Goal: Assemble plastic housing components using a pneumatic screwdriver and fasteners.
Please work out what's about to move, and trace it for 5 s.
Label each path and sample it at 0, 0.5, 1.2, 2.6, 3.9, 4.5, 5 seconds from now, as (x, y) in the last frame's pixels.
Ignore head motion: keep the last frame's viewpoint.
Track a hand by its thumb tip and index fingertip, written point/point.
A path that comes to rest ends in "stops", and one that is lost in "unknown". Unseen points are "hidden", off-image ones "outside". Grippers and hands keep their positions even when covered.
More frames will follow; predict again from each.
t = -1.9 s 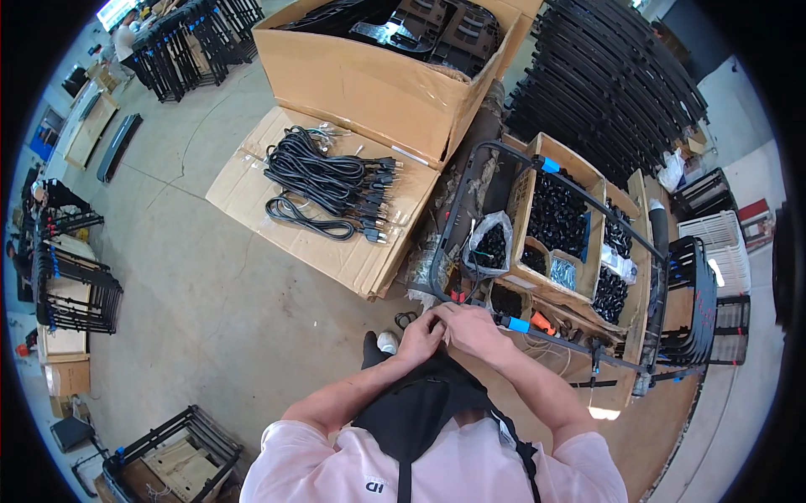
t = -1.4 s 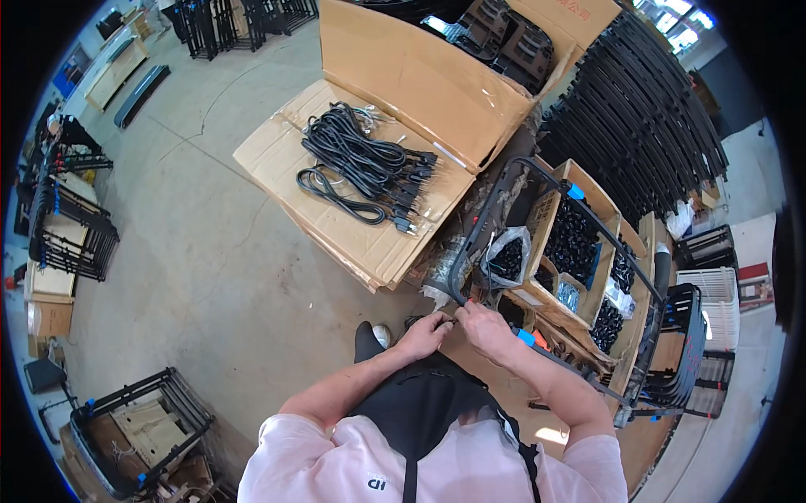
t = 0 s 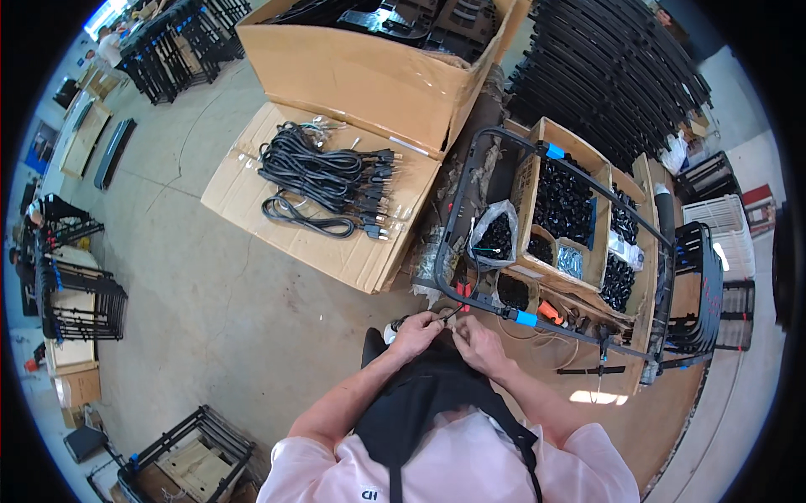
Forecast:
red-handled pliers: (463, 292) (460, 314) (455, 342) (455, 342) (460, 347) (465, 291) (465, 291)
black power cord: (448, 316) (447, 316) (443, 314) (449, 314) (444, 314) (458, 301) hidden
left hand: (441, 323)/(441, 325) (442, 326)/(445, 330) (444, 319)/(445, 324) (478, 275)/(467, 271) (475, 264)/(462, 266) (476, 261)/(471, 245) (411, 37)/(410, 25)
right hand: (457, 335)/(461, 327) (450, 307)/(456, 311) (457, 363)/(470, 336) (446, 359)/(469, 327) (456, 364)/(458, 350) (448, 296)/(448, 299) (461, 320)/(459, 325)

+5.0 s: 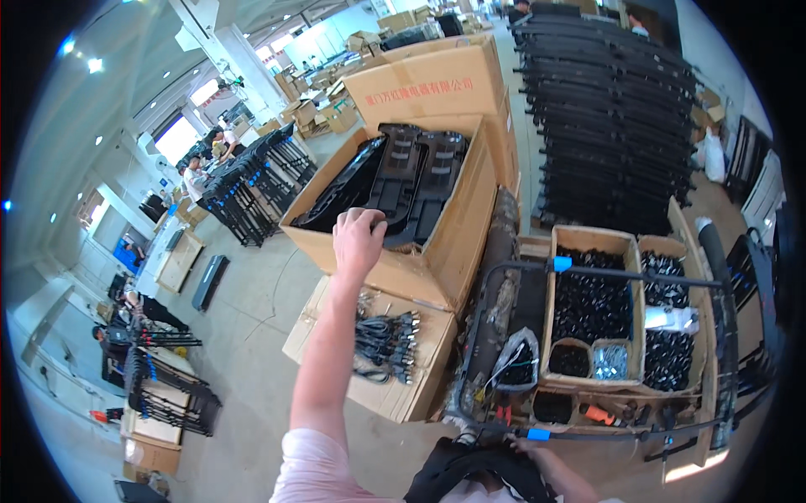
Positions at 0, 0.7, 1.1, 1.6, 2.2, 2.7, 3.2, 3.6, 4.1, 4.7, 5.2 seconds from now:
black vented plastic housing cover: (350, 186) (339, 143) (462, 268) (494, 343) stops
orange pneumatic screwdriver: (600, 415) (600, 415) (600, 415) (600, 415) (600, 415) (600, 415) (601, 412) (614, 419) (609, 465) (628, 474) (634, 445)
left hand: (386, 229)/(382, 219) (339, 190)/(336, 191) (442, 366)/(426, 338) (463, 394)/(456, 375) (467, 401)/(459, 378) (516, 464)/(517, 460) (564, 410)/(568, 397) (558, 420)/(560, 411) (561, 396)/(561, 400) (552, 389)/(559, 397) (559, 391)/(570, 393)
right hand: (512, 438)/(512, 442) (516, 454)/(518, 447) (507, 338)/(506, 328) (511, 362)/(518, 352) (505, 370)/(517, 358) (574, 461)/(570, 467) (593, 406)/(588, 411) (613, 414)/(609, 418) (601, 465)/(600, 460) (612, 477)/(627, 456) (612, 449)/(629, 428)

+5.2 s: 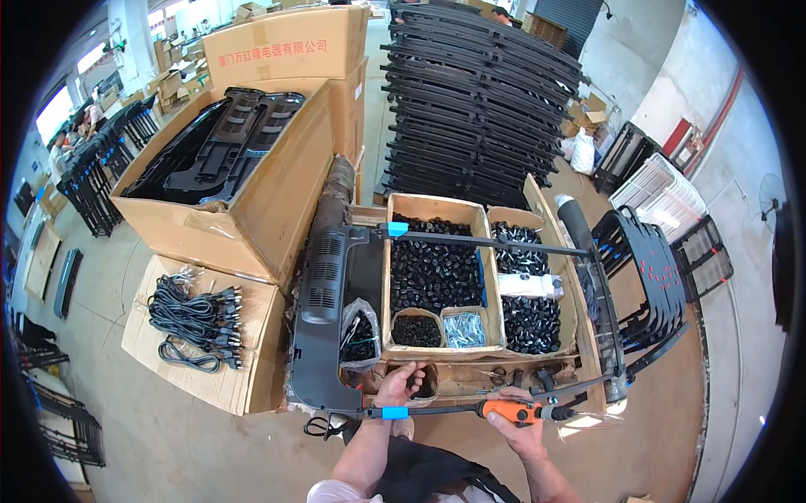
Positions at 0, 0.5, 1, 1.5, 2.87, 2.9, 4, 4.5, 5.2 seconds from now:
orange pneumatic screwdriver: (515, 411) (491, 403) (436, 399) (374, 353) (316, 281) (316, 281) (303, 288) (297, 287) (426, 394)
handful of small black screws: (412, 381) (387, 449) (373, 406) (348, 368) hidden hidden hidden (343, 386) (377, 416)
left hand: (412, 364)/(425, 365) (386, 426)/(399, 433) (358, 381)/(373, 383) (335, 346)/(351, 340) (308, 331)/(302, 320) (310, 331)/(302, 319) (307, 330)/(302, 320) (338, 367)/(351, 368) (369, 393)/(382, 395)
right hand: (490, 418)/(504, 394) (468, 409)/(475, 381) (420, 409)/(421, 377) (365, 369)/(369, 333) (307, 297)/(313, 269) (306, 297)/(313, 269) (298, 305)/(299, 285) (293, 303)/(293, 283) (415, 404)/(420, 370)

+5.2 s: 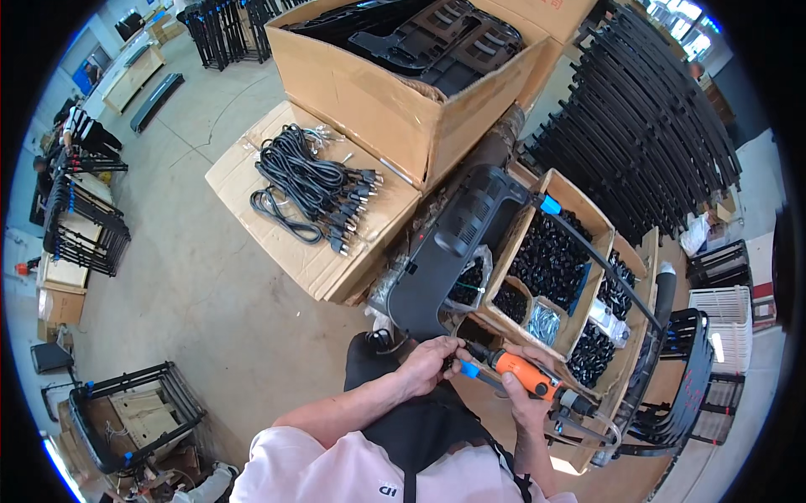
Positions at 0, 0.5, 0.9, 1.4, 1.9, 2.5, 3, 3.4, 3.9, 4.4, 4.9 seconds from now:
orange pneumatic screwdriver: (526, 375) (511, 404) (499, 390) (469, 375) (473, 380) (461, 371) (439, 358) (435, 354) (429, 354) (433, 352) (448, 328)
handful of small black screws: (448, 362) (435, 388) (438, 382) (423, 379) (416, 371) (412, 361) (414, 358) hidden hidden hidden (401, 325)
left hand: (454, 338)/(463, 346) (442, 366)/(449, 371) (439, 361)/(450, 368) (430, 359)/(440, 363) (423, 347)/(430, 359) (414, 333)/(427, 342) (412, 337)/(426, 341) (409, 340)/(418, 349) (399, 334)/(410, 335) (389, 325)/(401, 332) (403, 296)/(414, 305)
right hand: (504, 376)/(526, 349) (488, 408)/(503, 382) (476, 392)/(488, 368) (448, 375)/(457, 357) (449, 378)/(459, 354) (436, 373)/(445, 345) (418, 359)/(425, 334) (414, 354)/(419, 335) (411, 355)/(418, 336) (410, 354)/(417, 331) (423, 330)/(438, 300)

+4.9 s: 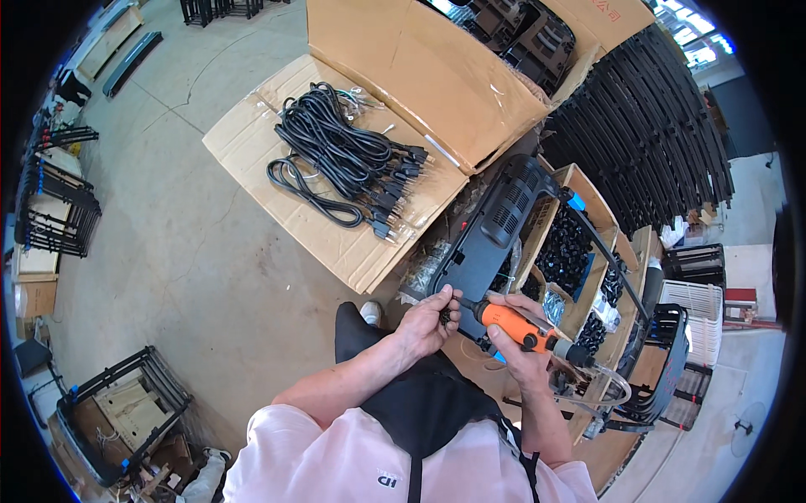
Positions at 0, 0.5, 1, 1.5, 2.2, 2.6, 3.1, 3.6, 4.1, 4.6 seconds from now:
orange pneumatic screwdriver: (518, 328) (509, 299) (491, 289) (521, 287) (618, 246) (616, 197) (599, 180) (595, 181) (615, 184) (605, 172)
handful of small black screws: (445, 316) (452, 320) hidden hidden (544, 247) (557, 238) (546, 243) (548, 229) (545, 203) (549, 197)
left hand: (447, 286)/(457, 296) (449, 297)/(463, 302) (451, 306)/(457, 313) (452, 282)/(457, 292) (547, 221)/(553, 229) (556, 220)/(564, 225) (550, 225)/(555, 233) (551, 211)/(556, 217) (541, 183)/(549, 188) (540, 176)/(552, 183)
right hand: (492, 330)/(507, 301) (482, 298)/(497, 270) (465, 291)/(472, 271) (494, 288)/(508, 258) (601, 243)/(611, 223) (602, 193)/(607, 180) (585, 181)/(587, 171) (580, 184)/(583, 173) (600, 183)/(603, 167) (590, 171)/(593, 156)

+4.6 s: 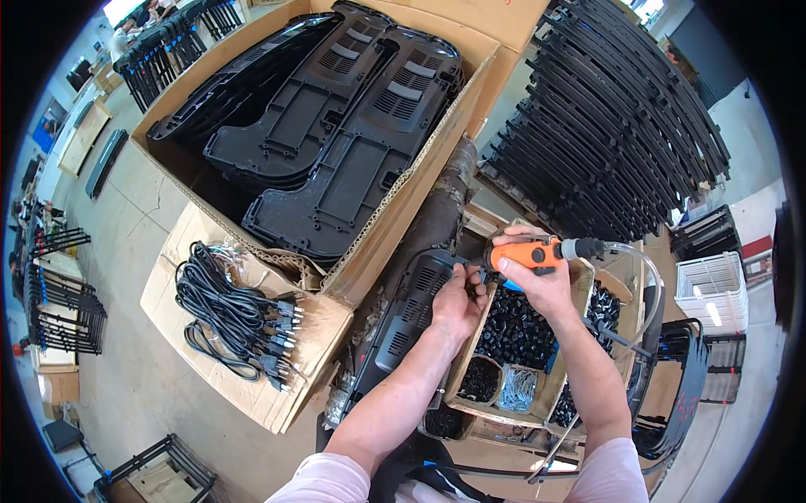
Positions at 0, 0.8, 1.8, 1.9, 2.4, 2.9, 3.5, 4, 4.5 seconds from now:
orange pneumatic screwdriver: (529, 255) (494, 233) (497, 265) (492, 267) (447, 255) (440, 254) (452, 249) (597, 462) (599, 440)
handful of small black screws: (472, 289) hidden (444, 296) (441, 297) (446, 315) (449, 389) (418, 403) hidden hidden
left hand: (459, 266)/(474, 270) (457, 292)/(466, 291) (424, 273)/(437, 272) (423, 273)/(436, 273) (433, 297)/(448, 296) (444, 370)/(459, 371) (419, 382)/(434, 386) (469, 414)/(471, 423) (495, 412)/(488, 414)
right hand: (503, 263)/(510, 234) (470, 248)/(474, 231) (468, 280)/(474, 242) (463, 282)/(468, 244) (422, 273)/(424, 248) (415, 273)/(417, 253) (421, 271)/(433, 241) (578, 458)/(604, 428) (586, 437)/(602, 417)

